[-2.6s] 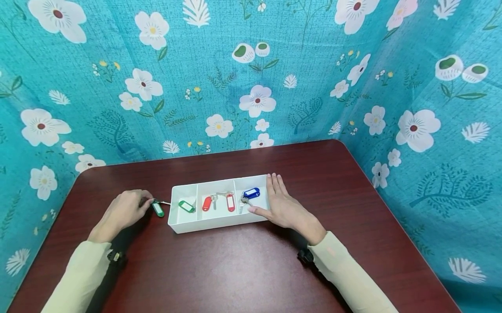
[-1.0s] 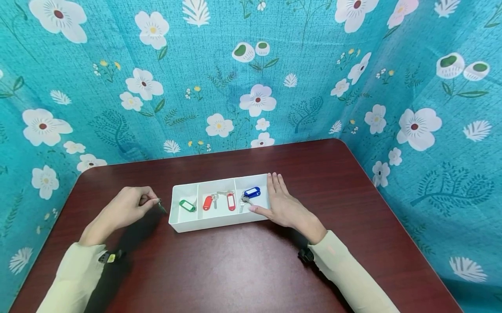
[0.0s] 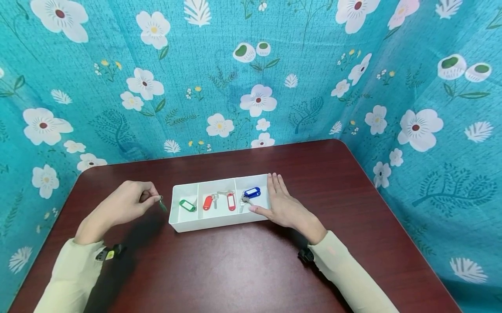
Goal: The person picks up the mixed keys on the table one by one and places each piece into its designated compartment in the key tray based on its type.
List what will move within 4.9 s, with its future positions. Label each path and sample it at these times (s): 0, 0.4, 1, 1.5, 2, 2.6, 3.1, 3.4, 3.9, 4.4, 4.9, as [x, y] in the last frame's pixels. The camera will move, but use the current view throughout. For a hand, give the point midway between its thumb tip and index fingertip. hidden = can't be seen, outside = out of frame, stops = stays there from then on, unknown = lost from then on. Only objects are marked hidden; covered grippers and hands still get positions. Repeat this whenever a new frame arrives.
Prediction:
key with green tag: [162, 204] [166, 199] [173, 194] [183, 194] [190, 193] [194, 193] [196, 193] [195, 197] stops
left hand: [160, 202] [165, 198] [171, 191] [184, 189] [190, 188] [195, 188] [198, 190] stops

